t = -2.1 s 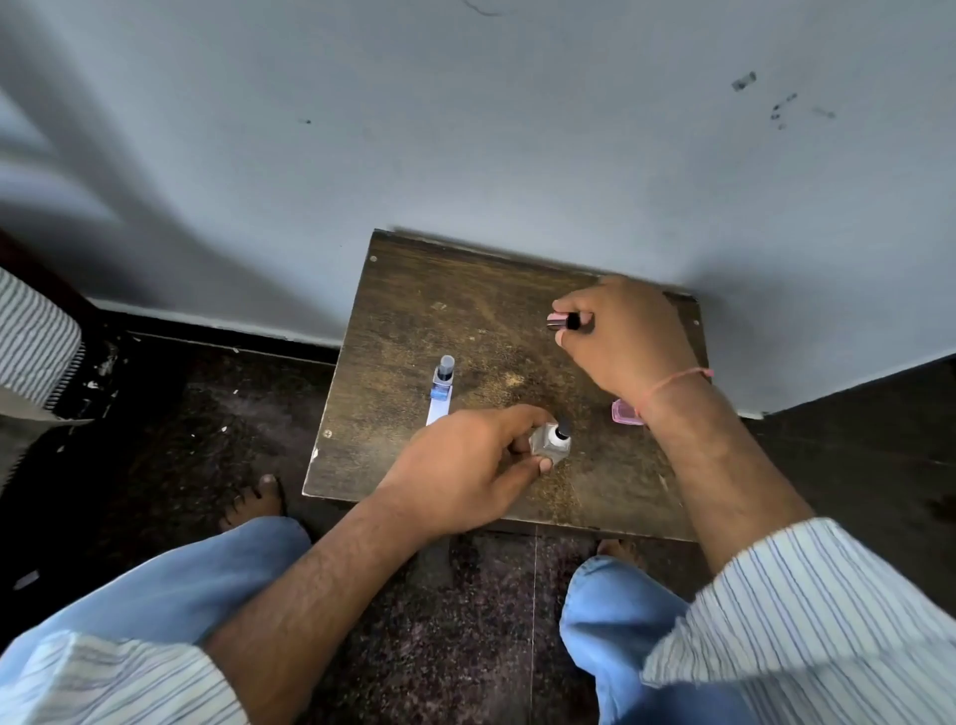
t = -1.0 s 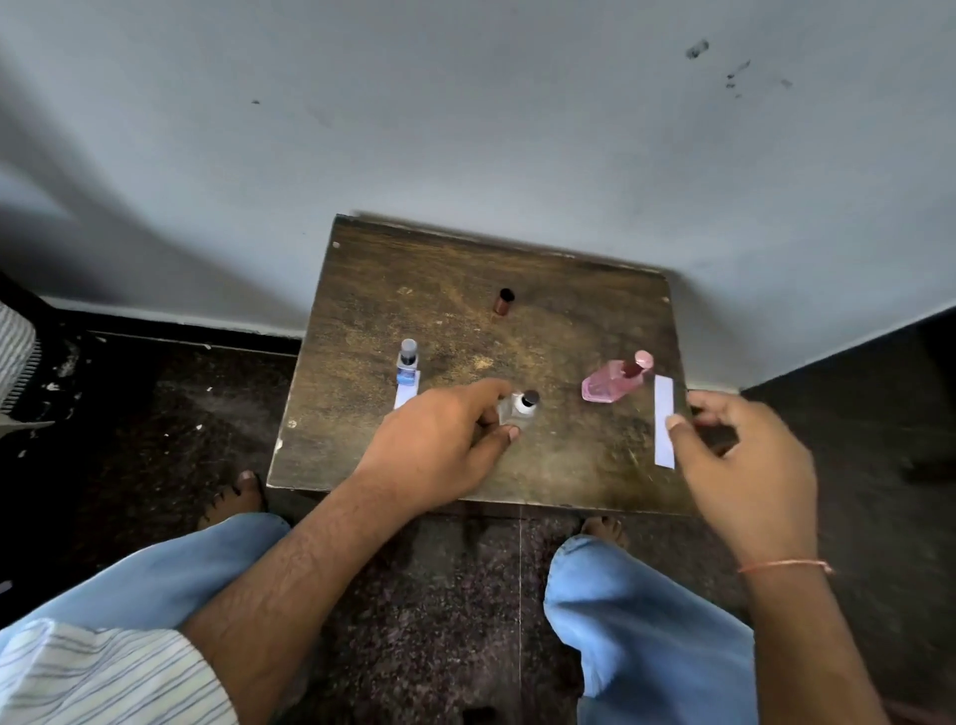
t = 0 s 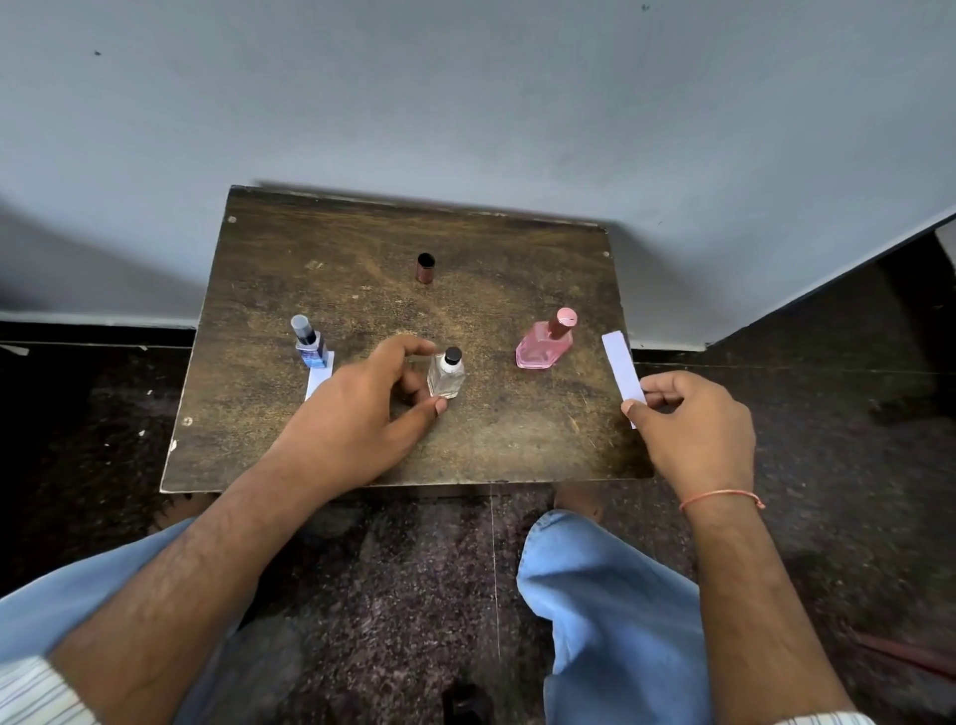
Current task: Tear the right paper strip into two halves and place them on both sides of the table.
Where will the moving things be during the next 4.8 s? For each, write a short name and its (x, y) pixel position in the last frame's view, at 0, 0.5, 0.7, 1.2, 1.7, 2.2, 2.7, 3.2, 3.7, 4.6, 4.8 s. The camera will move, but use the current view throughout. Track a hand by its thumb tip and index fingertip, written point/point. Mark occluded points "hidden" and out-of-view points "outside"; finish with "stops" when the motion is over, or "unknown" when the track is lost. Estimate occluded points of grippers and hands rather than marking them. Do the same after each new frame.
white paper strip: (624, 377) (588, 304) (422, 352) (376, 362) (386, 345) (388, 333) (390, 326) (391, 319) (396, 324) (374, 333) (379, 334)
white paper strip: (624, 377) (588, 304) (422, 352) (376, 362) (386, 345) (388, 333) (390, 326) (391, 319) (396, 324) (377, 333) (384, 333)
left hand: (442, 401)/(435, 351) (456, 432)/(414, 460) (417, 412)/(423, 408) (370, 405)/(389, 414) (365, 384)/(398, 375) (366, 371)/(397, 384) (360, 371)/(396, 391) (365, 360)/(392, 393) (363, 362)/(383, 394) (375, 375)/(378, 372) (378, 381)/(359, 374)
right hand: (634, 399)/(640, 383) (581, 364)/(594, 348) (443, 414)/(447, 394) (405, 409)/(400, 385) (383, 437)/(403, 367) (387, 428)/(408, 362) (388, 426)/(412, 364) (388, 420)/(414, 355) (383, 420)/(416, 358) (374, 423)/(398, 360) (391, 406)/(406, 365)

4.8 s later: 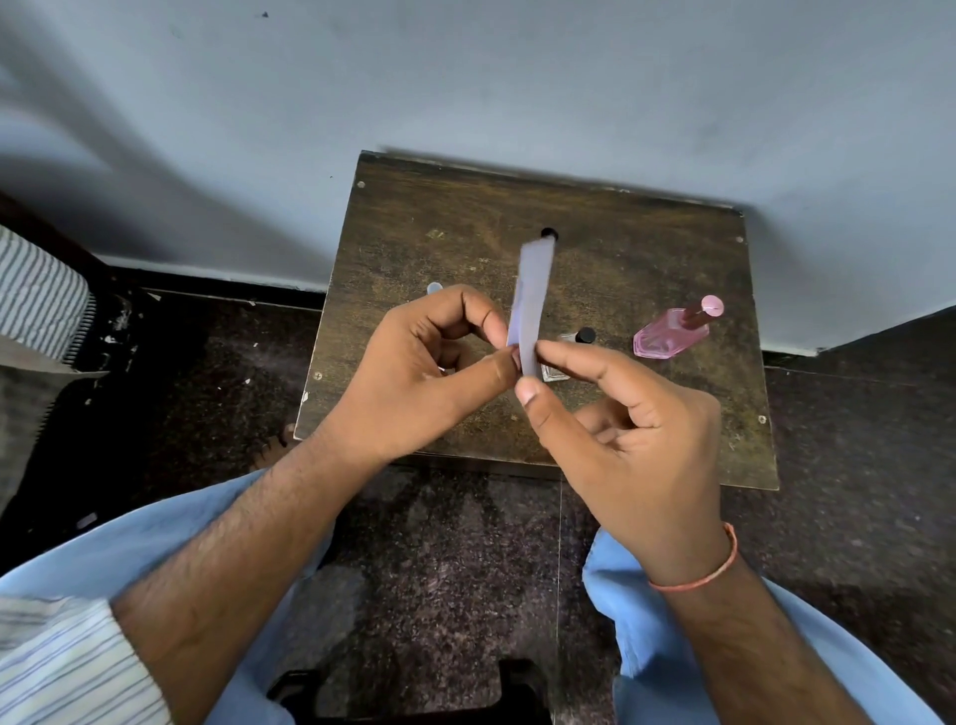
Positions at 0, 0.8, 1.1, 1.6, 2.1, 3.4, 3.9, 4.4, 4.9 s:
white paper strip: (526, 308) (522, 318) (530, 325) (523, 323) (533, 365) (546, 426) (517, 440) (514, 423) (510, 441)
white paper strip: (532, 308) (528, 318) (536, 325) (535, 324) (536, 365) (548, 419) (521, 435) (605, 378) (571, 434)
left hand: (520, 356)/(505, 347) (528, 361)/(531, 343) (528, 364)/(536, 355) (514, 357)/(528, 367) (507, 386)/(511, 399) (532, 385)/(545, 384) (526, 390)/(532, 414) (514, 386)/(534, 405) (524, 391)/(532, 407)
right hand: (538, 383)/(552, 343) (545, 384)/(550, 348) (542, 390)/(547, 349) (549, 386)/(547, 350) (565, 380)/(569, 332) (562, 368)/(564, 359) (559, 376)/(559, 377) (606, 356)/(602, 342) (583, 371)/(574, 354)

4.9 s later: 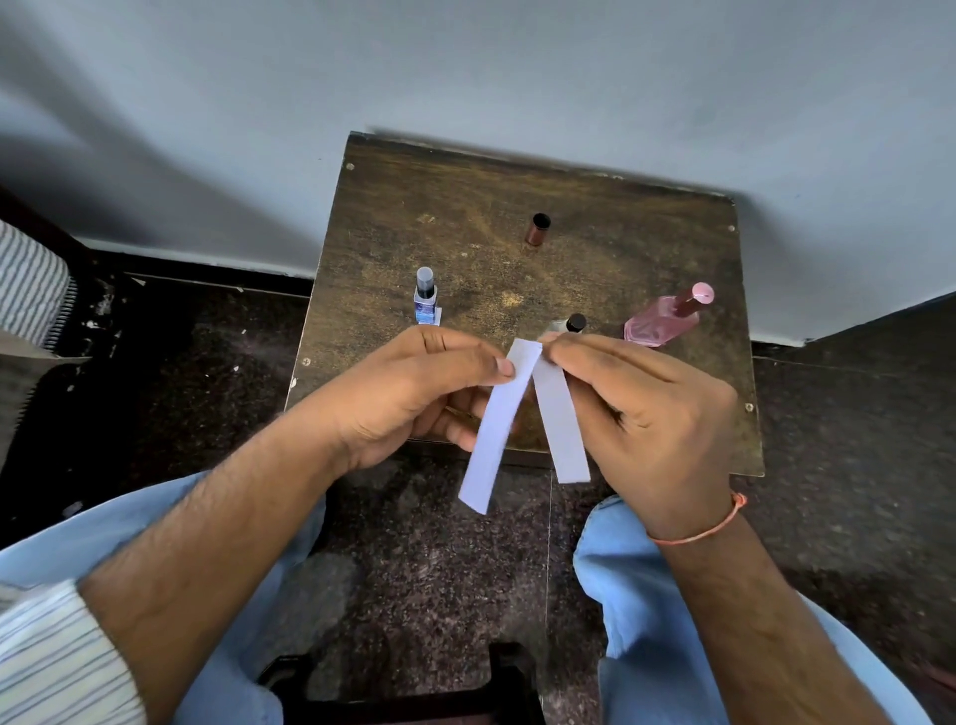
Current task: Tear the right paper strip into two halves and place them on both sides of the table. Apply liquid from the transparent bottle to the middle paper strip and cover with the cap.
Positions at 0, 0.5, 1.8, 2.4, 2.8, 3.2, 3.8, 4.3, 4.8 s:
clear glass spray bottle: (562, 332) (562, 332) (562, 332) (562, 332) (562, 332) (560, 345) (602, 367) (594, 375) (593, 361)
white paper strip: (499, 426) (505, 409) (512, 392) (503, 389) (502, 377) (498, 378) (506, 377) (519, 381) (507, 351)
white paper strip: (560, 419) (528, 417) (745, 402) (738, 396) stops
left hand: (513, 376)/(522, 392) (518, 360)/(528, 371) (516, 404)/(534, 358) (510, 406)/(523, 328) (509, 402)/(522, 317) (507, 400)/(514, 308) (505, 402)/(505, 291) (517, 401)/(535, 362) (505, 362)/(502, 386)
right hand: (573, 356)/(564, 340) (577, 347)/(559, 326) (746, 365)/(742, 343) (761, 317)/(767, 301) (556, 369)/(580, 300) (549, 353)/(557, 336) (545, 342)/(553, 347) (529, 361)/(537, 366) (625, 297)/(545, 340)

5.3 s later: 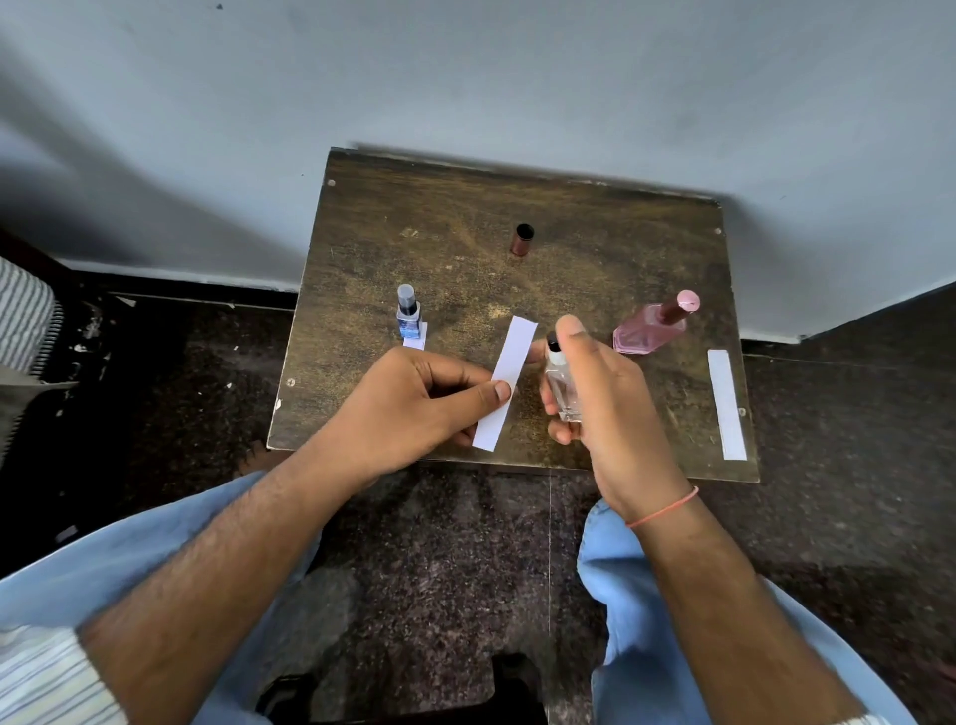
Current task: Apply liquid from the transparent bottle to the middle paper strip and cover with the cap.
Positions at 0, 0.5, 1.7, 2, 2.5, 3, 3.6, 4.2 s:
clear glass spray bottle: (563, 383) (588, 368) (585, 373) (586, 372) (580, 370) (571, 380) (561, 370) (560, 369)
left hand: (498, 390)/(503, 410) (499, 390)/(511, 400) (488, 378)/(502, 378) (488, 378)/(504, 381) (494, 377)/(497, 391) (499, 381)/(495, 396) (501, 409)/(457, 445) (500, 407)/(458, 442)
right hand: (564, 312)/(526, 365) (564, 333)/(568, 381) (557, 344)/(567, 393) (557, 342)/(557, 392) (532, 340)/(550, 387) (519, 374)/(521, 377) (536, 369)/(574, 404) (535, 366)/(553, 368)

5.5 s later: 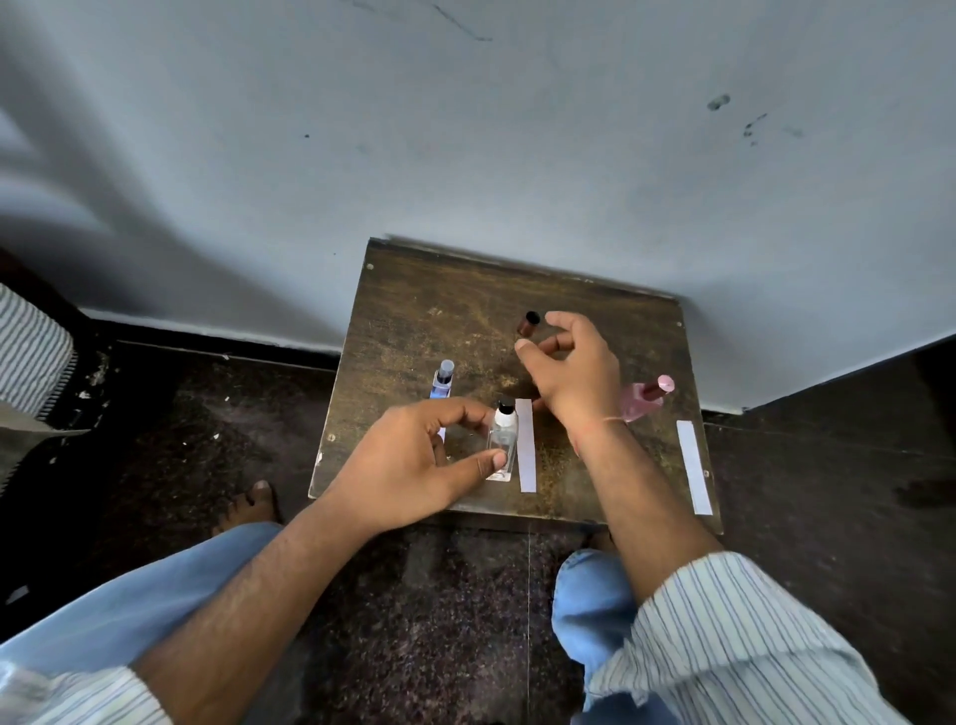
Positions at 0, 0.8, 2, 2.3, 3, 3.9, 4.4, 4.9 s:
clear glass spray bottle: (502, 441) (503, 438) (507, 444) (511, 441) (556, 396) (538, 399) stops
metallic pink bottle cap: (527, 324) (571, 412) (536, 417) (542, 413) (589, 383) (558, 380) stops
left hand: (501, 455)/(498, 428) (502, 450)/(507, 426) (510, 456)/(515, 421) (516, 455)/(518, 420) (550, 522)/(531, 432) (540, 541)/(538, 453) (539, 539)/(539, 453) (542, 533)/(536, 450)
right hand: (521, 338)/(544, 316) (562, 423)/(560, 389) (541, 428)/(544, 398) (537, 434)/(553, 377) (572, 409)/(578, 373) (559, 403)/(564, 385) (554, 407)/(555, 386) (551, 412)/(559, 358)

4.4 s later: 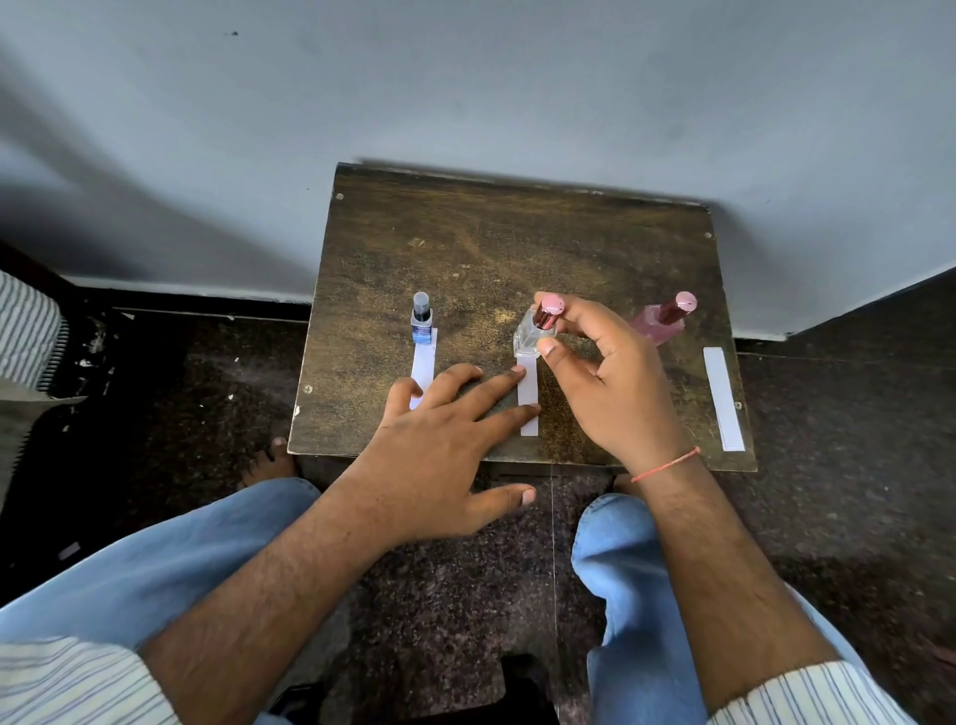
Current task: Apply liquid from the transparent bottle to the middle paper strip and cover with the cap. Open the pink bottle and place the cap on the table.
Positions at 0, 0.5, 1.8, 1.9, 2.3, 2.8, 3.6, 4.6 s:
pink glass spray bottle: (656, 324) (656, 324) (656, 324) (656, 324) (654, 335) (607, 362) (571, 413) (519, 409)
metallic pink bottle cap: (678, 306) (678, 306) (678, 306) (678, 306) (679, 314) (642, 321) (591, 367) (621, 292)
left hand: (538, 486)/(539, 393) (540, 480)/(535, 389) (574, 402)/(581, 399) (576, 402)/(582, 398) (556, 397)/(567, 392) (545, 390)/(545, 375) (578, 440)/(570, 423) (521, 441)/(525, 412)
right hand: (552, 340)/(554, 316) (549, 346)/(556, 281) (672, 342)/(700, 346) (661, 350)/(702, 314) (648, 346)/(665, 301) (612, 362)/(615, 337) (593, 377)/(586, 353) (603, 294)/(610, 277)

